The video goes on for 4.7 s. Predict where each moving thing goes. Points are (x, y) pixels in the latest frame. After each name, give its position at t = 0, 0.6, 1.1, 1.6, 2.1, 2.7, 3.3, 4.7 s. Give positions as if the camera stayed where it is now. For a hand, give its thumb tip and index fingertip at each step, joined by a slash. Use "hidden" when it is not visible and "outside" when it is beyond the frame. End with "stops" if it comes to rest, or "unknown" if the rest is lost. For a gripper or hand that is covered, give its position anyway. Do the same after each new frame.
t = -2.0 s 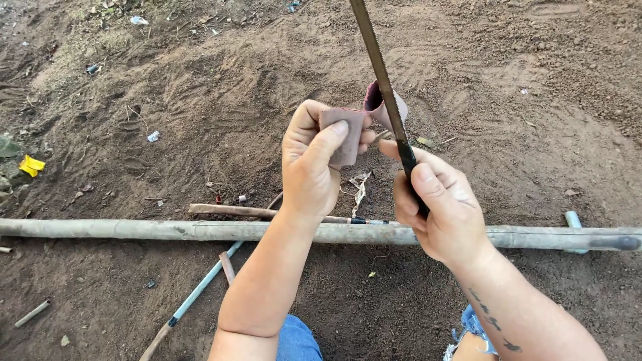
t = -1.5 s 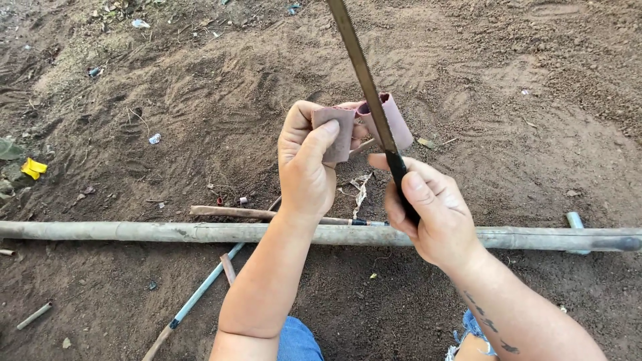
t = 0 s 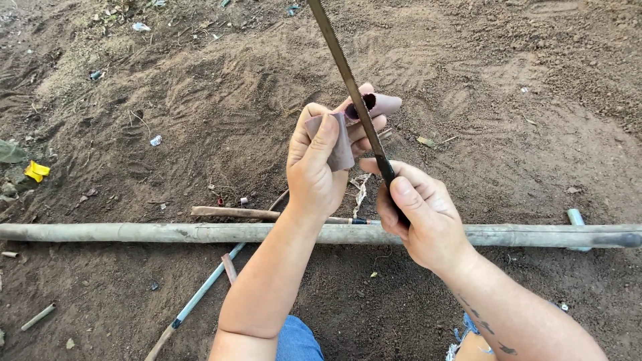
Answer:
saw blade with black taped handle: (361, 108) (342, 111) (343, 112) (353, 112) (345, 112) (360, 111) (351, 110) (333, 111)
short pink pipe piece: (333, 141) (329, 139) (328, 140) (340, 144) (334, 142) (351, 151) (350, 153) (329, 145)
short pink pipe piece: (376, 105) (365, 96) (366, 96) (381, 102) (372, 99) (392, 107) (385, 109) (362, 91)
left hand: (328, 113)/(333, 119) (315, 109)/(323, 121) (312, 108)/(322, 121) (336, 111)/(337, 129) (325, 110)/(329, 126) (347, 114)/(345, 139) (339, 126)/(339, 138) (314, 108)/(314, 130)
right hand: (401, 179)/(366, 164) (388, 185)/(358, 170) (388, 185)/(357, 170) (390, 182)/(364, 168) (386, 182)/(360, 169) (393, 179)/(367, 170) (387, 179)/(370, 194) (383, 184)/(355, 170)

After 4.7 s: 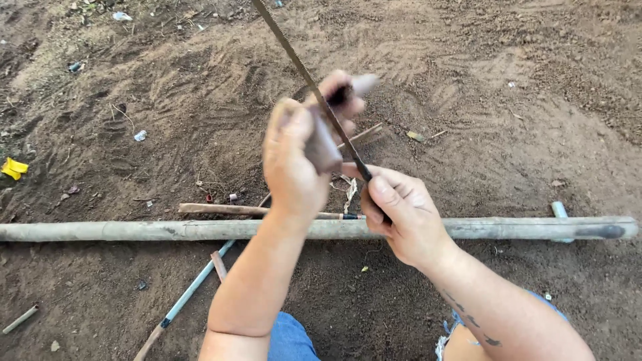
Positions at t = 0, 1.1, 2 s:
saw blade with black taped handle: (325, 107) (587, 77) (509, 136)
short pink pipe piece: (321, 142) hidden outside
short pink pipe piece: (354, 87) (368, 210) (368, 210)
left hand: (306, 105)/(306, 127) (473, 210)/(474, 182) (353, 230)/(354, 223)
right hand: (375, 182)/(348, 167) (554, 102)/(534, 78) (485, 206)/(468, 195)

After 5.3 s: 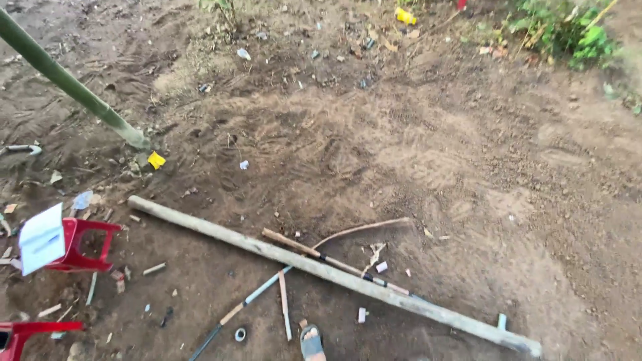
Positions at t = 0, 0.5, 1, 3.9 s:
saw blade with black taped handle: hidden hidden (566, 304) (416, 52)

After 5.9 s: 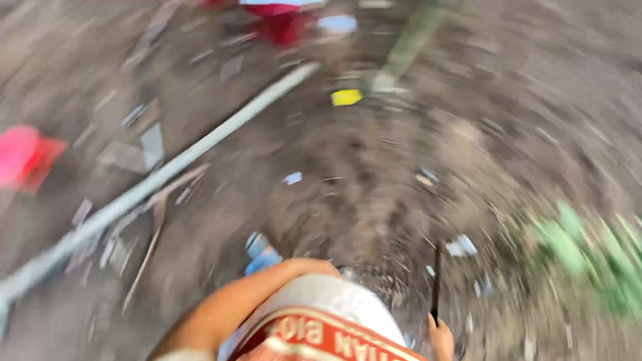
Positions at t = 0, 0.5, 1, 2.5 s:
saw blade with black taped handle: (436, 284) (338, 50) (278, 71) outside
left hand: (337, 281)/(337, 281) (286, 124)/(294, 126) (152, 102)/(158, 104) (78, 50)/(78, 54)
right hand: (431, 310)/(432, 322) (362, 72)/(373, 77) (296, 94)/(307, 89) outside

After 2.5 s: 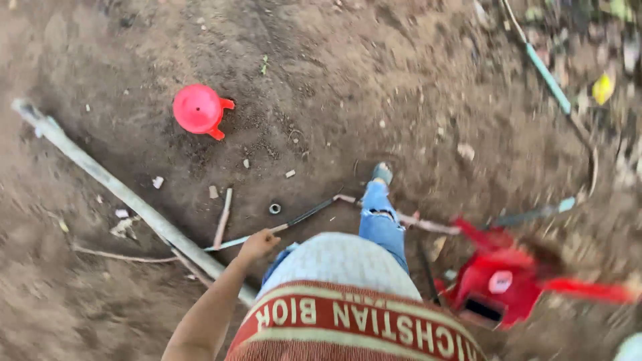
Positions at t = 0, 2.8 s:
saw blade with black taped handle: (427, 273) outside
left hand: (275, 240)/(277, 232) outside
right hand: (439, 323)/(443, 327) outside

